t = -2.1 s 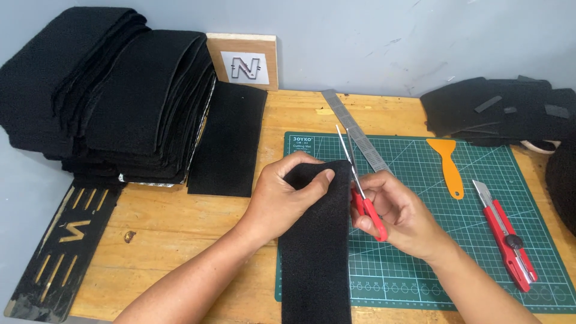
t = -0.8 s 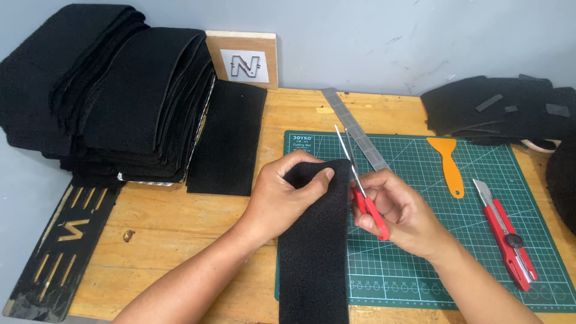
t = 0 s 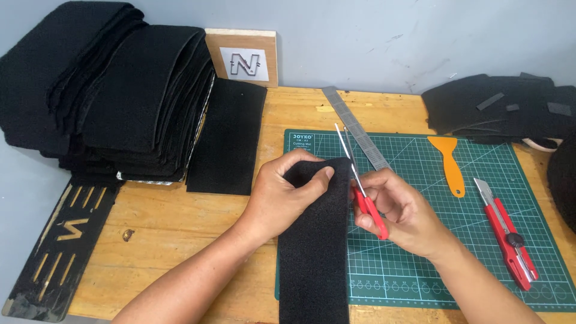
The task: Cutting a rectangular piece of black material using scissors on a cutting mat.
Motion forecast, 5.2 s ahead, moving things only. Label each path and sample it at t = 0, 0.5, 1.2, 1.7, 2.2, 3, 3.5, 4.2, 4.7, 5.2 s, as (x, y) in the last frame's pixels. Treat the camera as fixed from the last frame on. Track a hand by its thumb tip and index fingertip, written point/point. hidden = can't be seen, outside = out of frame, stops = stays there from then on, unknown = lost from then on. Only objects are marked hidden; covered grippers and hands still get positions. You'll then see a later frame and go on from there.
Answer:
black fabric strip: (314, 247) (313, 246) (324, 242) (328, 229) (325, 223) (316, 215) (316, 215) (319, 219) (311, 225) (287, 238)
red-handled scissors: (359, 184) (366, 178) (368, 182) (382, 167) (385, 166) (382, 168) (375, 178) stops
left hand: (327, 171)/(328, 167) (327, 170)/(328, 167) (331, 172)/(335, 165) (324, 166)/(329, 159) (318, 161)/(323, 157) (312, 147)/(315, 141) (314, 148)/(317, 141) (316, 154)/(318, 147) (320, 157)/(322, 144) (326, 167)/(324, 159)
right hand: (358, 221)/(355, 191) (363, 214)/(360, 185) (365, 221)/(360, 186) (377, 204)/(370, 172) (378, 202)/(373, 173) (374, 203)/(368, 168) (370, 214)/(360, 178) (373, 216)/(357, 181) (369, 222)/(353, 182) (371, 216)/(360, 176)

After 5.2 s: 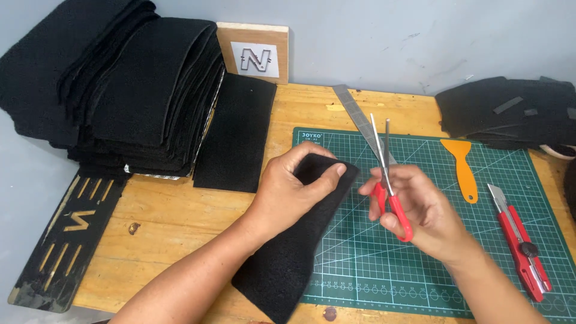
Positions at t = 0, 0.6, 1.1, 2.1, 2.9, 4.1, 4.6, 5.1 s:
black fabric strip: (295, 239) (290, 242) (290, 243) (289, 243) (289, 242) (316, 240) (394, 134) (390, 121)
red-handled scissors: (387, 183) (375, 194) (369, 196) (368, 196) (369, 197) (371, 194) (482, 131) (479, 129)
left hand: (338, 168)/(336, 159) (340, 169)/(335, 163) (342, 171)/(337, 166) (342, 172)/(338, 167) (341, 173)/(338, 167) (338, 166)/(341, 154) (335, 179)/(332, 170) (318, 149)/(310, 131)
right hand: (381, 220)/(371, 178) (376, 232)/(365, 195) (372, 236)/(361, 201) (370, 234)/(361, 199) (373, 235)/(362, 200) (373, 234)/(363, 188) (463, 153)/(465, 118) (459, 151)/(456, 123)

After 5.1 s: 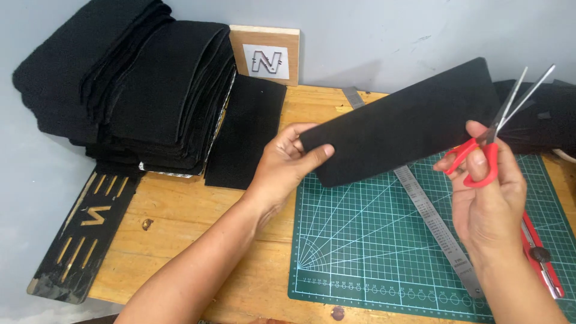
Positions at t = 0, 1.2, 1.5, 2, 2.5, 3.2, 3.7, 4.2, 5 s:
black fabric strip: (402, 123) (338, 162) (333, 184) (343, 190) (341, 187) (343, 211) (338, 217) (328, 236) (323, 236)
red-handled scissors: (493, 132) (386, 216) (441, 167) (384, 190) (385, 193) (403, 184) (385, 185) stops
left hand: (330, 150)/(321, 132) (294, 116)/(290, 108) (322, 145)/(321, 136) (338, 167)/(341, 134) (337, 157)/(341, 147) (352, 171)/(364, 159) (346, 176)/(350, 171) (354, 176)/(341, 184) (339, 163)/(337, 160)
right hand: (472, 154)/(469, 127) (399, 256)/(378, 217) (430, 205)/(423, 169) (381, 231)/(369, 189) (385, 231)/(370, 190) (402, 224)/(383, 182) (379, 220)/(369, 182) stops

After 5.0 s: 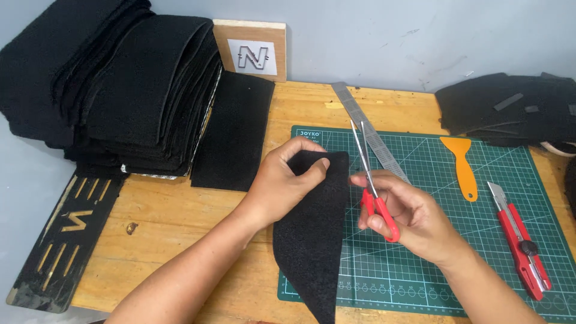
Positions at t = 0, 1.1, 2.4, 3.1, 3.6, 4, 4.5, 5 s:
left hand: (326, 161)/(324, 158) (337, 170)/(331, 162) stops
right hand: (368, 222)/(355, 180) (365, 230)/(357, 193) stops

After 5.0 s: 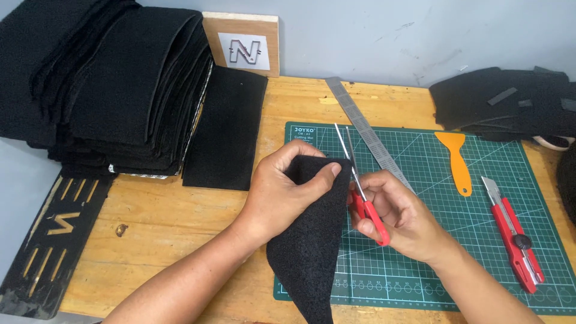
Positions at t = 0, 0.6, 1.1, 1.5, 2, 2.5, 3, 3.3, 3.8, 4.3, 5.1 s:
black fabric strip: (306, 239) (305, 240) (304, 240) (303, 240) (302, 241) (298, 241) (298, 242) (297, 242) (294, 241) (291, 241) (289, 241)
red-handled scissors: (360, 188) (361, 189) (362, 189) (363, 190) (363, 192) (365, 194) (365, 195) (365, 196) (365, 198) (366, 201) (368, 205)
left hand: (333, 167)/(327, 163) (334, 168)/(327, 163) (335, 169)/(329, 164) (335, 171)/(329, 166) (336, 172)/(331, 166) (335, 177)/(331, 170) (334, 177)/(330, 169) (335, 180)/(332, 172) (338, 184)/(329, 177) (339, 187)/(326, 181) (340, 188)/(329, 183)
right hand: (359, 227)/(353, 194) (359, 226)/(352, 194) (360, 229)/(354, 195) (361, 229)/(355, 196) (363, 232)/(355, 196) (365, 234)/(356, 200) (365, 233)/(355, 201) (366, 236)/(356, 202) (375, 243)/(363, 201) (376, 245)/(365, 206) (388, 252)/(365, 211)

